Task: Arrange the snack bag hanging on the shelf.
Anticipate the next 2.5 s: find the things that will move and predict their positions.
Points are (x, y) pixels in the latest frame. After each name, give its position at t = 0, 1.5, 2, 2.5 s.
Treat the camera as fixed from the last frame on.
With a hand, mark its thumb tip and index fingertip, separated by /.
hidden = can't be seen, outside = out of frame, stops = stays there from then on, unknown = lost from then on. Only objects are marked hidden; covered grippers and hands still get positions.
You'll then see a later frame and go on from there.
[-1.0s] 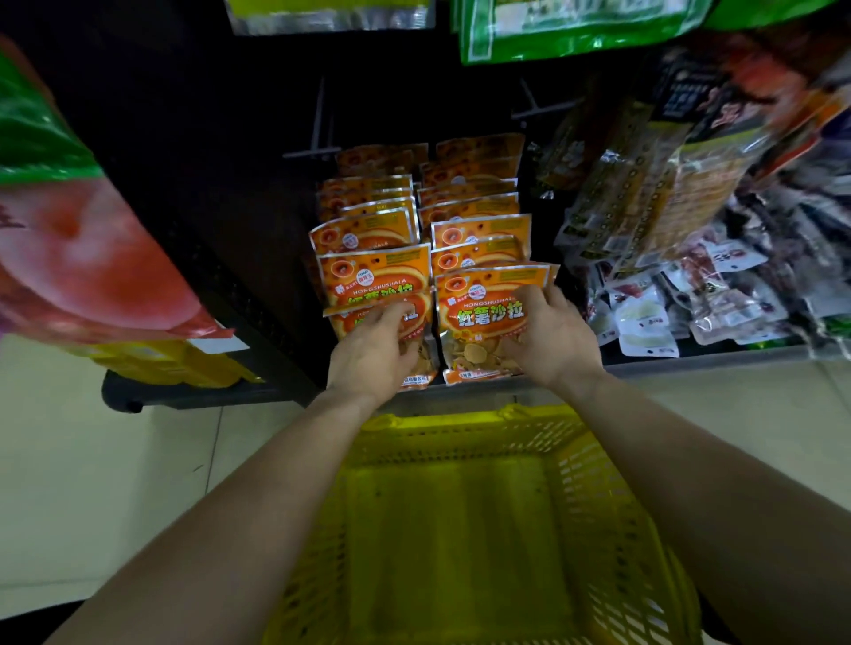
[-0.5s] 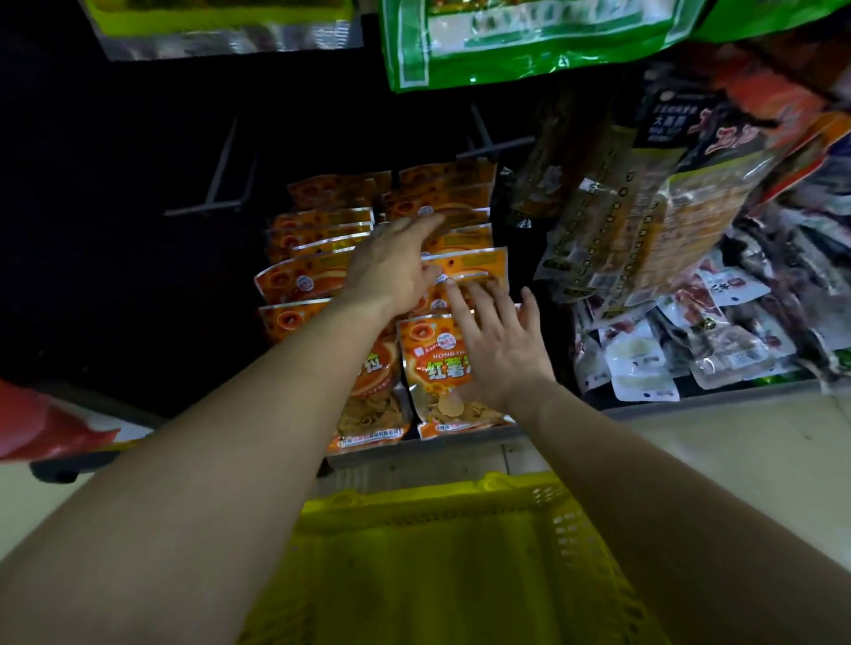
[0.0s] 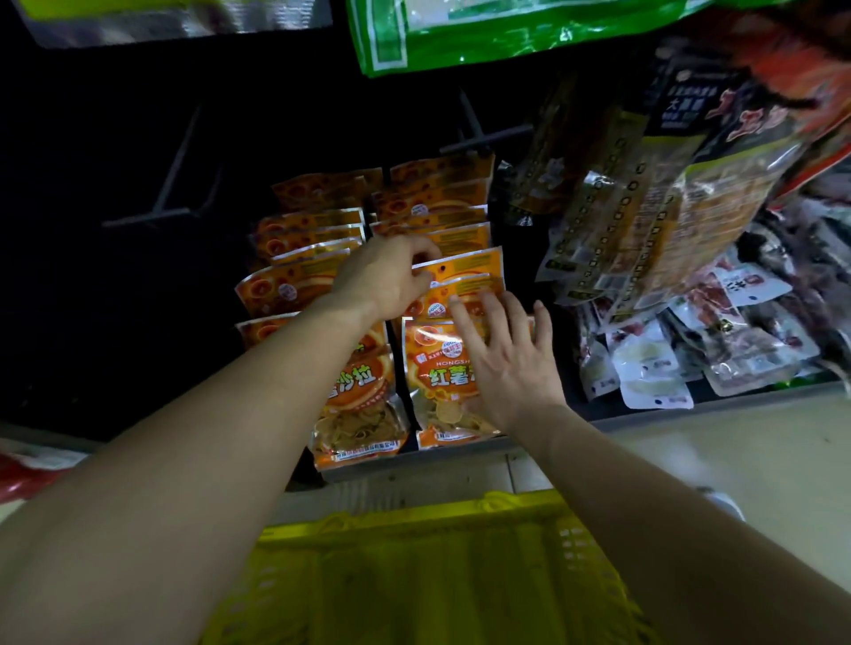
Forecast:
orange snack bag: (352, 402) (335, 404) (335, 406) (352, 403)
left hand: (432, 271)/(439, 249) (325, 250)/(303, 199) (335, 254)/(312, 203) (433, 249)/(412, 180)
right hand: (464, 409)/(462, 297) (349, 389)/(338, 289) (352, 389)/(346, 281) (445, 393)/(475, 283)

